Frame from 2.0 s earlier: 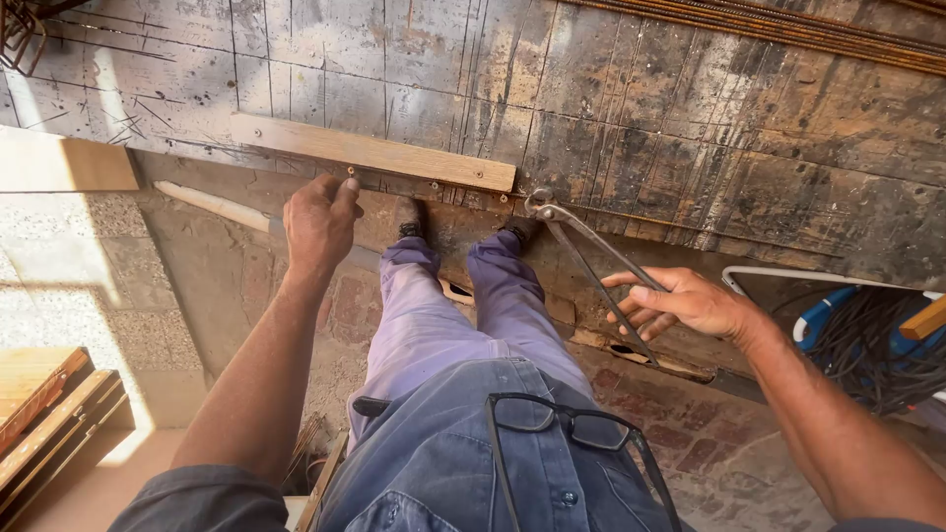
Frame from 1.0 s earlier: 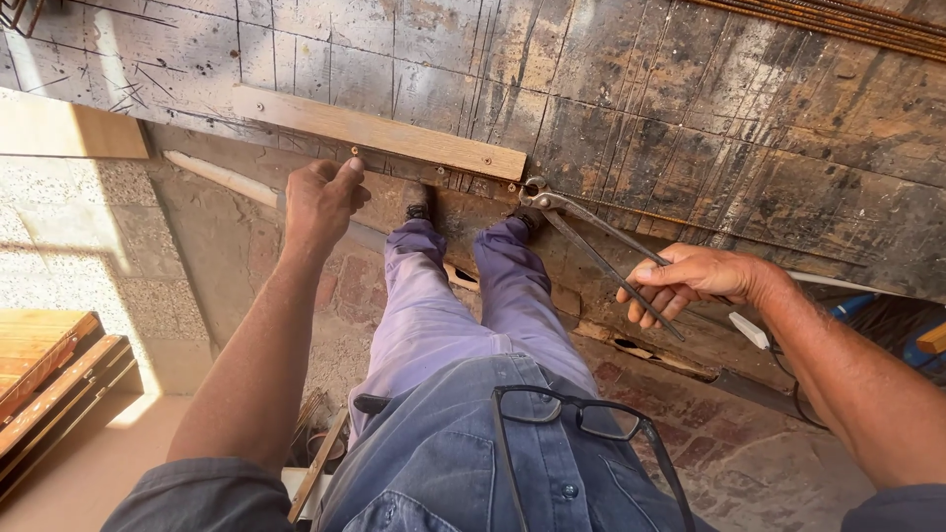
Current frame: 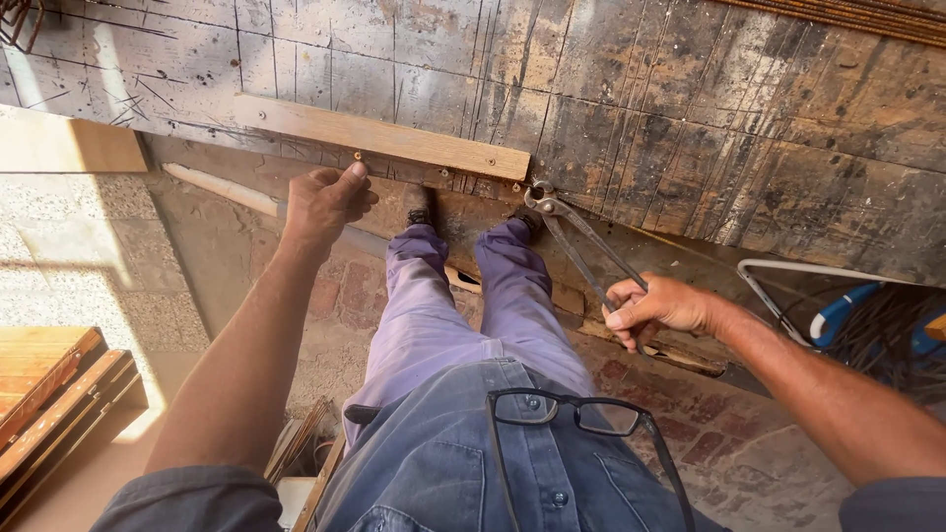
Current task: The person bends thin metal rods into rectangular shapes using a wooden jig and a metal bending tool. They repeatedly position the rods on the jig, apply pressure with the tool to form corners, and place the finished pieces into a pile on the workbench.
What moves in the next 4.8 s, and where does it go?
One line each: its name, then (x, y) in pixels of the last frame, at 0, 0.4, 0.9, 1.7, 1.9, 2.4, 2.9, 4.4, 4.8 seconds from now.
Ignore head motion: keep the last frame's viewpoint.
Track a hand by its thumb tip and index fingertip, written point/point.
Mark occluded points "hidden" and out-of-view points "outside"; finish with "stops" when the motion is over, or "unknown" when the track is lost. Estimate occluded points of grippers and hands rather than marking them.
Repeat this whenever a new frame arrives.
long metal pincers: (579, 251) (531, 269) (475, 264) (456, 247) (455, 245) (476, 284) (536, 284) (549, 220) (562, 157)
thin bent metal rod: (569, 204) (536, 213) (518, 221) (510, 221) (509, 219) (516, 208) (511, 222) (456, 181) (477, 170)
left hand: (366, 160)/(367, 182) (367, 161)/(369, 184) (367, 165)/(369, 192) (365, 164)/(370, 193) (364, 163)/(372, 193) (359, 166)/(371, 193) (359, 166)/(371, 191) (377, 227)/(402, 209) (422, 244)/(429, 252)
right hand: (604, 327)/(611, 323) (500, 344)/(504, 342) (409, 303)/(414, 305) (386, 271)/(390, 274) (385, 269)/(390, 271) (436, 328)/(426, 308) (495, 325)/(503, 321) (570, 317)/(567, 306) (606, 231)/(606, 215)

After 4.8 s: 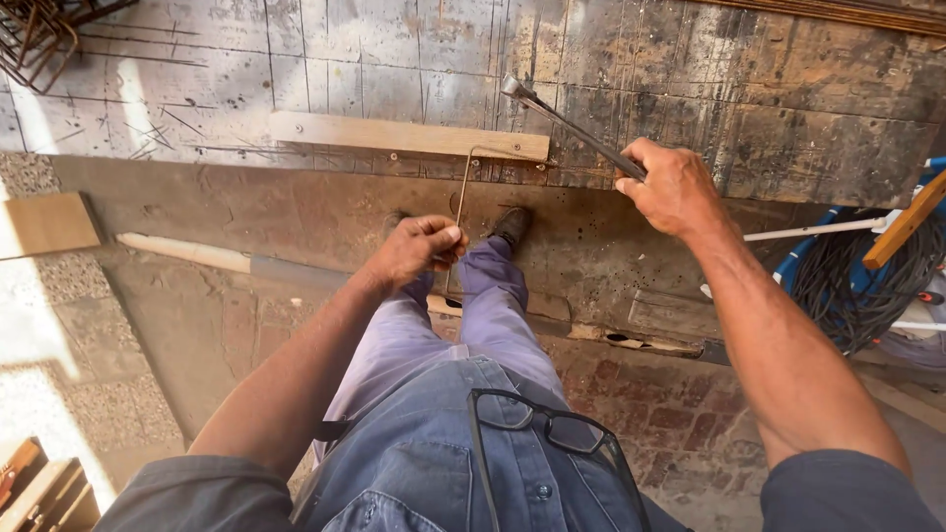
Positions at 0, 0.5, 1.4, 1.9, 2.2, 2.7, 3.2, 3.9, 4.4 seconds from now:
long metal pincers: (576, 130) (597, 106) (637, 137) (628, 221) (618, 220) (616, 214) (623, 215) (562, 256) (514, 256)
thin bent metal rod: (503, 152) (511, 160) stops
left hand: (458, 231)/(463, 239) (471, 237)/(476, 250) (469, 169)/(484, 199) (466, 166)/(485, 203) (467, 162)/(490, 204) (469, 159)/(488, 203) (462, 161)/(482, 203) (467, 158)/(486, 200) (470, 160)/(488, 204)
right hand: (626, 186)/(623, 173) (622, 179)/(627, 167) (646, 197)/(657, 209) (668, 249)/(644, 247) (660, 238)/(634, 246) (662, 227)/(644, 255) (673, 237)/(670, 267) (558, 338)/(554, 334) (464, 324)/(466, 323)

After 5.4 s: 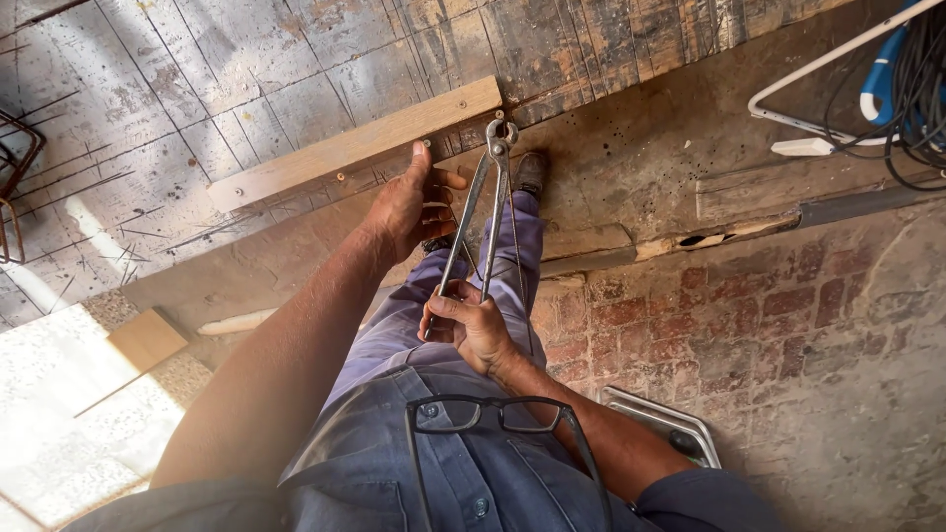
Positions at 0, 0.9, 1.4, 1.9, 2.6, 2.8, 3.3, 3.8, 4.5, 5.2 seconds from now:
long metal pincers: (479, 219) (582, 222) (579, 186) (606, 148) (567, 67) (537, 16) outside outside (611, 130) (612, 119)
thin bent metal rod: (470, 120) (500, 117) (500, 116) (491, 118) (402, 154) (391, 180) (437, 178) stops
left hand: (416, 142)/(462, 185) (416, 143)/(459, 192) (418, 144)/(452, 208) (434, 154)/(446, 172) (319, 201)/(319, 181) (268, 220)/(338, 238) (350, 199)/(396, 215) (338, 181)/(398, 210) (333, 182)/(377, 222) (328, 179)/(381, 223)
right hand: (429, 300)/(434, 296) (556, 308)/(548, 307) (558, 264)/(565, 265) (574, 264)/(582, 252) (626, 195)/(624, 182) (586, 138)/(590, 126) (600, 76)/(596, 61) (658, 88)/(658, 100) (705, 131)/(668, 161) (694, 114)/(668, 149)

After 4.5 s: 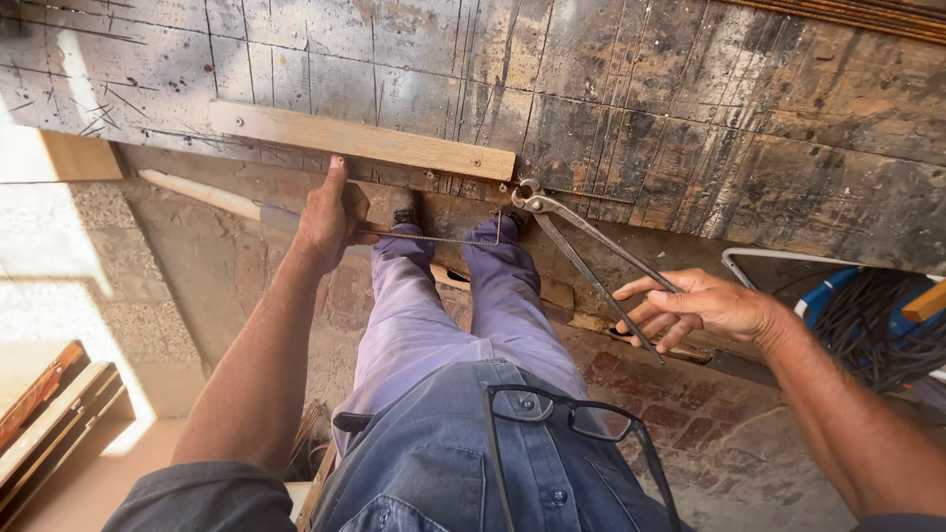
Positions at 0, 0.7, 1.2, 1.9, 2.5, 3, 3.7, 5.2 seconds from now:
long metal pincers: (588, 251) (596, 239) (598, 235) (521, 274) (460, 260) (448, 254) (450, 257) (570, 180)
left hand: (336, 158)/(357, 212) (333, 155)/(360, 216) (336, 156)/(363, 213) (337, 156)/(365, 213) (336, 157)/(365, 218) (336, 155)/(364, 216) (334, 155)/(362, 213) (339, 164)/(346, 187)
right hand: (651, 302)/(617, 300) (655, 279)/(625, 286) (647, 274)/(642, 301) (495, 361)/(496, 353) (387, 319)/(390, 318) (368, 300)/(373, 299) (384, 306)/(378, 293) (517, 237)/(526, 241)

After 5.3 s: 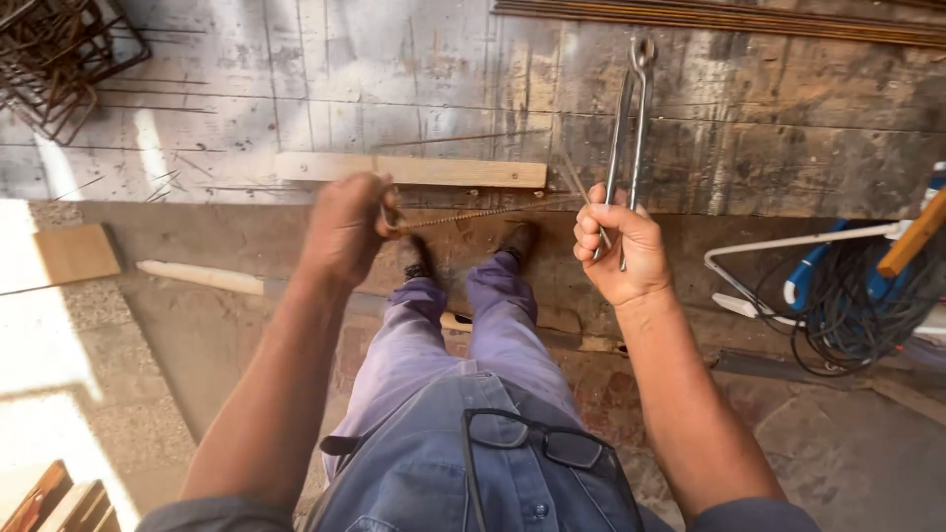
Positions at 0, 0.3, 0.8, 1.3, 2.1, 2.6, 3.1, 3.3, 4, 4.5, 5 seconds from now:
long metal pincers: (628, 140) (665, 118) (543, 122) (540, 95) (547, 102) (653, 217) (626, 226) (622, 222) (588, 257) (524, 276) (500, 265)
thin bent metal rod: (480, 177) (503, 224) (515, 239) (509, 248) stops
left hand: (396, 177)/(400, 193) (425, 283)/(422, 217) (494, 204)/(496, 235) (481, 203)/(481, 245) (473, 201)/(481, 231) (469, 193)/(481, 221) (468, 192)/(481, 220) (466, 191)/(479, 219) (470, 191)/(485, 219) (472, 189)/(490, 220) (474, 188)/(490, 226)
right hand: (590, 204)/(595, 196) (607, 242)/(619, 220) (595, 208)/(596, 200) (572, 188)/(575, 172) (572, 189)/(585, 177) (677, 254)/(664, 263) (670, 247)/(643, 255) (667, 240)/(650, 260) (595, 332)/(597, 341) (477, 326)/(473, 337) (438, 295)/(434, 306)

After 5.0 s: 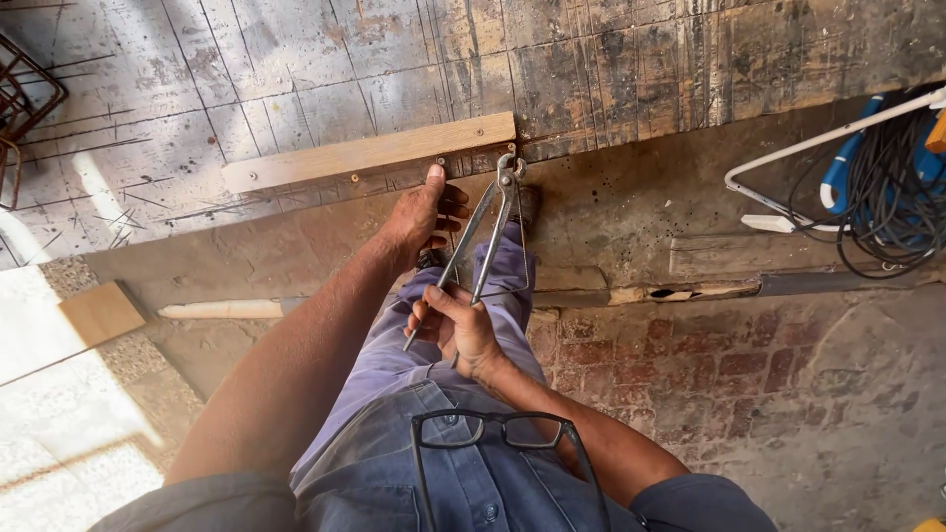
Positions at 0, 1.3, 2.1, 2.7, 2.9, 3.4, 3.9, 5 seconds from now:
long metal pincers: (479, 239) (499, 218) (605, 29) (615, 48) stops
thin bent metal rod: (482, 222) (499, 229) (460, 121) (423, 63) (392, 30) (358, 57) (223, 122) (73, 421)
left hand: (436, 164)/(466, 200) (492, 299)/(487, 298) (463, 218)/(461, 217) (419, 188)/(416, 165) (345, 142)/(372, 139) (223, 95)/(300, 203) (149, 184)/(231, 279) outside
right hand: (425, 286)/(424, 299) (553, 258)/(571, 255) (650, 98)/(657, 60) (506, 113)/(487, 124) (482, 115)/(463, 110) (436, 118)/(460, 205) outside (116, 250)/(203, 293)

